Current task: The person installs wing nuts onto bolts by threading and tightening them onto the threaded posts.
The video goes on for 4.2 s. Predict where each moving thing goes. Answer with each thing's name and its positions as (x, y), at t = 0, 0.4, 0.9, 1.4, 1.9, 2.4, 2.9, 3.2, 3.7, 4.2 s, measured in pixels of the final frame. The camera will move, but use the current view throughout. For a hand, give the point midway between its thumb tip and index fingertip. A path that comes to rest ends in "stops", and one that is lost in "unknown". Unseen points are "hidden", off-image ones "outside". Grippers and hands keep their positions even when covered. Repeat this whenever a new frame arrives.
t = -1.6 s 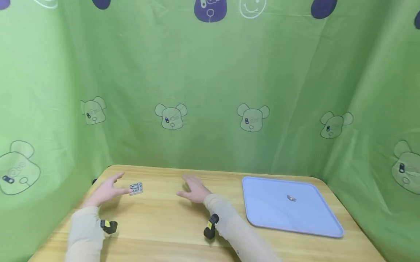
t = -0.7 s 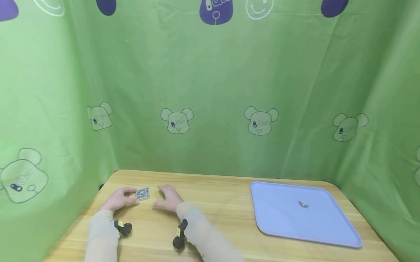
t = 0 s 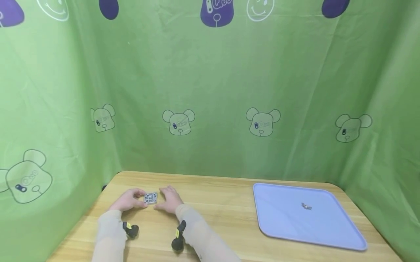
square perforated metal base with bolt: (151, 198) (156, 200) (168, 200) (183, 202) (200, 207) (214, 213) (221, 217) stops
left hand: (158, 199) (163, 201) (176, 202) (190, 202) (207, 208) (220, 214) (227, 217) stops
right hand: (168, 196) (172, 198) (183, 199) (198, 200) (215, 206) (228, 213) (235, 216) (235, 216) (236, 215) (252, 196)

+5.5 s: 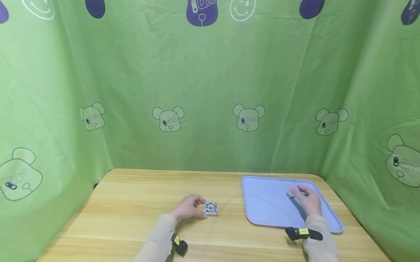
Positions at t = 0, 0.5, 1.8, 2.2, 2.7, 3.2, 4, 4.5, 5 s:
small metal wing nut: (290, 195) (289, 195) (290, 179) (284, 175) (262, 170) (231, 173) (212, 195) (213, 200) (214, 201)
right hand: (304, 186) (300, 193) (298, 179) (292, 174) (271, 170) (241, 173) (223, 194) (223, 199) (223, 201)

